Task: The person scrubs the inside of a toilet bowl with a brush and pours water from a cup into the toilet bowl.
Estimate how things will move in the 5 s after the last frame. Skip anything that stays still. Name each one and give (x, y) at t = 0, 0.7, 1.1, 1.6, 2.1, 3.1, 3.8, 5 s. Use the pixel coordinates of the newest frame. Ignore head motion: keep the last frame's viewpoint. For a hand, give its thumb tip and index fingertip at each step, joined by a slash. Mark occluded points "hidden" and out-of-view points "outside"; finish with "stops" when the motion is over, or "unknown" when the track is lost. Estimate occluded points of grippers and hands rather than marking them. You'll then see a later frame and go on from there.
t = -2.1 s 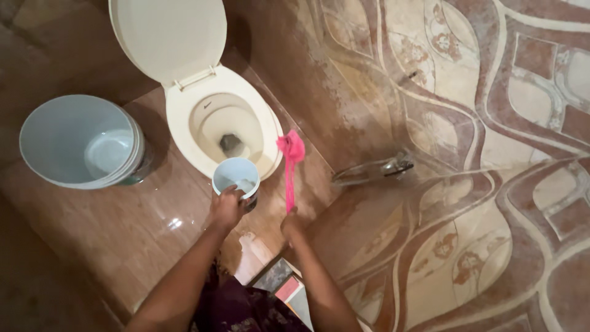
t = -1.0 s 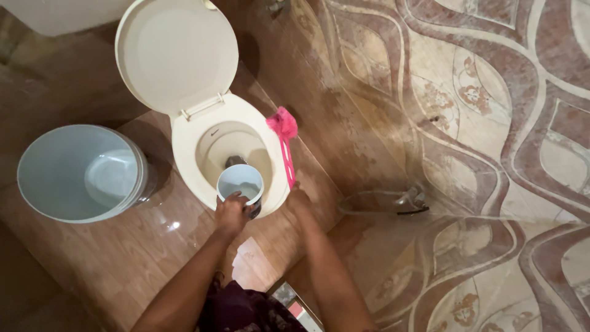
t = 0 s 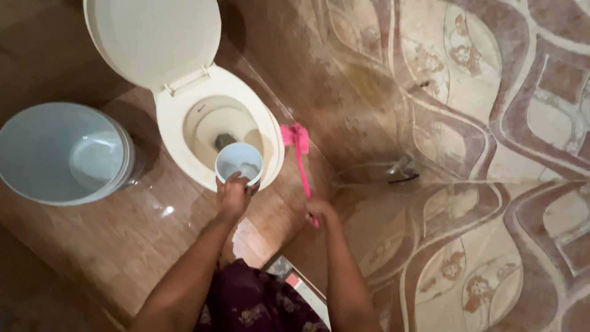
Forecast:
pink toilet brush: (302, 170) (296, 201) (292, 220) (273, 224) (280, 218) (295, 191) (299, 172) (280, 127)
small black and white plastic cup: (239, 167) (245, 210) (231, 236) (208, 246) (212, 246) (228, 243) (233, 230) (202, 168)
left hand: (251, 188)/(250, 184) (258, 227)/(256, 220) (245, 252)/(242, 244) (224, 261)/(221, 256) (226, 263)/(223, 255) (241, 261)/(238, 254) (246, 245)/(242, 238) (218, 187)/(216, 184)
right hand: (306, 208)/(304, 212) (296, 234)/(293, 233) (288, 251)/(289, 250) (263, 243)/(270, 245) (270, 233)/(276, 236) (291, 231)/(296, 216) (301, 205)/(304, 195) (287, 165)/(289, 153)

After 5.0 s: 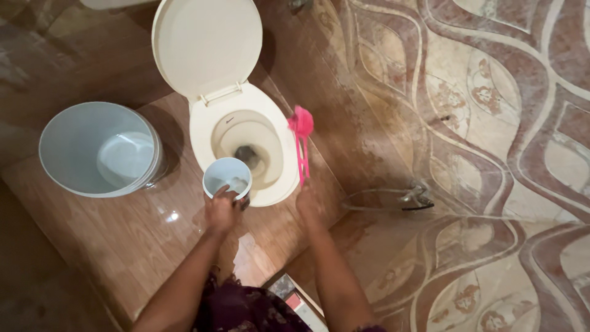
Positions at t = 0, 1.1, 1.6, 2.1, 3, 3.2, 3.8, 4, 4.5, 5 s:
pink toilet brush: (302, 150) (266, 122) (232, 134) (241, 122) (256, 93) (251, 82) (235, 75) (227, 89) (222, 62) (240, 48)
small black and white plastic cup: (228, 182) (205, 177) (194, 177) (190, 174) (190, 162) (191, 157) (188, 153) (182, 153) (180, 143) (160, 139)
left hand: (240, 201)/(239, 198) (219, 194)/(218, 190) (210, 190)/(207, 186) (205, 186)/(201, 182) (206, 174)/(202, 170) (207, 169)/(202, 164) (204, 166)/(200, 160) (198, 165)/(193, 159) (196, 152)/(189, 146) (179, 149)/(171, 143)
right hand: (305, 187)/(308, 176) (271, 168)/(276, 151) (245, 181)/(251, 162) (253, 165)/(257, 148) (247, 125)/(251, 123) (240, 116)/(245, 110) (225, 134)/(230, 111) (225, 151)/(234, 120) (216, 144)/(219, 127) (225, 120)/(231, 86)

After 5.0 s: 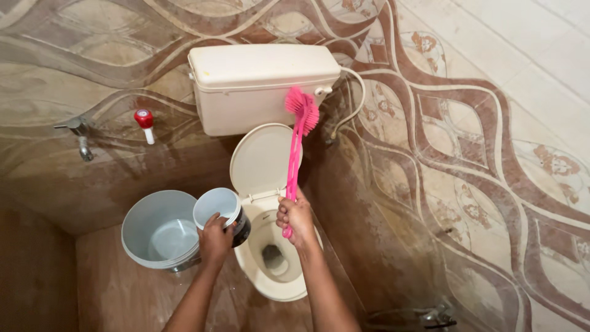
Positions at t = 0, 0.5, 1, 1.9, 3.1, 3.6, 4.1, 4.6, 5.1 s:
pink toilet brush: (295, 159) (320, 144) (325, 138) (299, 147) (272, 102) (248, 100) (235, 108) (315, 87) (299, 85)
small black and white plastic cup: (221, 215) (229, 215) (239, 213) (231, 201) (240, 198) (227, 198) (230, 193) (225, 190) (239, 185)
left hand: (232, 225)/(227, 219) (240, 224)/(234, 220) (249, 221)/(244, 217) (242, 210)/(238, 206) (252, 205)/(249, 200) (240, 203)/(237, 198) (240, 199)/(237, 193) (235, 197)/(232, 191) (248, 192)/(245, 186)
right hand: (278, 200)/(284, 180) (303, 180)/(306, 172) (308, 174)/(312, 162) (282, 195)/(295, 172) (305, 163)/(301, 133) (286, 161)/(280, 133) (276, 170)/(270, 143) (334, 146)/(334, 124) (334, 149)/(329, 123)

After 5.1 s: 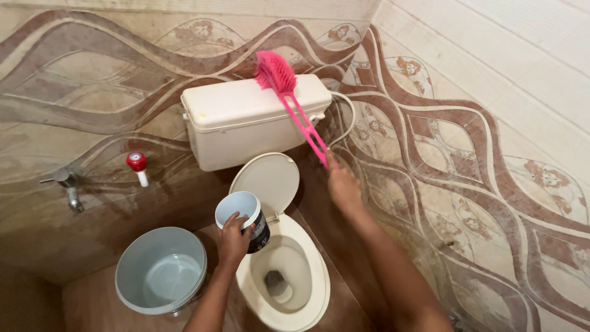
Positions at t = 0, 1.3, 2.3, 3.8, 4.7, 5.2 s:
pink toilet brush: (297, 114) (315, 177) (255, 210) (231, 218) (223, 216) (242, 208)
small black and white plastic cup: (242, 219) (243, 240) (214, 251) (202, 254) (195, 257) (210, 253)
left hand: (252, 225)/(248, 220) (255, 245)/(250, 240) (229, 254)/(225, 251) (218, 257)/(215, 255) (212, 259)/(206, 258) (226, 256)/(223, 256)
right hand: (336, 175)/(330, 150) (303, 228)/(316, 209) (246, 257)/(249, 245) (231, 279)/(238, 251) (228, 279)/(231, 251) (248, 271)/(252, 243)

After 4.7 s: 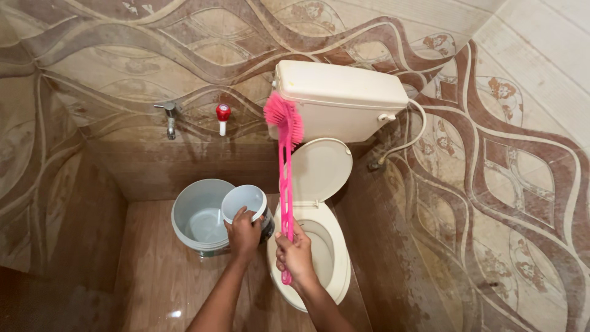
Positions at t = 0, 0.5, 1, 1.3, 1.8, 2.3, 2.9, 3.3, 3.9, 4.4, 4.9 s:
pink toilet brush: (286, 181) (303, 180) (295, 193) (287, 189) (300, 190) (338, 185) (378, 175) (356, 185) (265, 230) (259, 226) (260, 230)
small black and white plastic cup: (247, 210) (260, 212) (244, 213) (248, 212) (250, 213) (251, 218) (264, 229) (251, 240) (196, 258) (187, 242) (206, 240)
left hand: (260, 217)/(255, 215) (272, 219)/(269, 218) (257, 220)/(252, 219) (259, 219)/(256, 217) (261, 220)/(257, 219) (263, 226)/(259, 222) (274, 235)/(270, 231) (261, 245)/(255, 240) (209, 263)/(203, 260) (202, 255)/(198, 250) (213, 258)/(214, 253)
right hand: (277, 235)/(284, 214) (294, 235)/(302, 213) (284, 239)/(295, 218) (281, 235)/(290, 215) (293, 232)/(301, 214) (322, 215)/(323, 206) (361, 194)/(364, 193) (345, 204)/(348, 205) (279, 260)/(275, 254) (253, 260)/(253, 247) (249, 248)/(255, 245)

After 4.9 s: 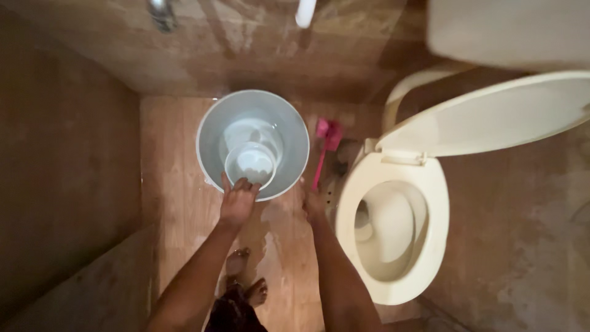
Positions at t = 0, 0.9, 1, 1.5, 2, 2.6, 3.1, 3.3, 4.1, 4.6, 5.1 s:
pink toilet brush: (321, 162) (326, 173) (329, 179) (313, 182) (295, 178) (327, 240) (493, 227) outside outside (559, 222) (534, 220)
small black and white plastic cup: (251, 166) (238, 192) (244, 210) (258, 183) (243, 195) (272, 247) (415, 89) (347, 112) (459, 88) (425, 86) (321, 105)
large plastic bucket: (253, 145) (270, 178) (272, 186) (256, 187) outside stops
left hand: (257, 193)/(258, 185) (238, 215)/(243, 206) (241, 214)/(245, 206) (262, 186)/(259, 182) (244, 219)/(240, 217) (286, 248)/(293, 227) (436, 108)/(420, 74) (387, 100)/(381, 62) (507, 87)/(492, 35) (452, 86)/(453, 33) (370, 89)/(363, 43)
right hand: (302, 184)/(310, 178) (304, 222)/(315, 211) (309, 231)/(317, 222) (291, 230)/(301, 220) (272, 209)/(286, 213) (351, 307)/(352, 283) (481, 327)/(511, 308) outside (524, 316)/(560, 294) (480, 316)/(514, 292) (454, 310)/(486, 286)

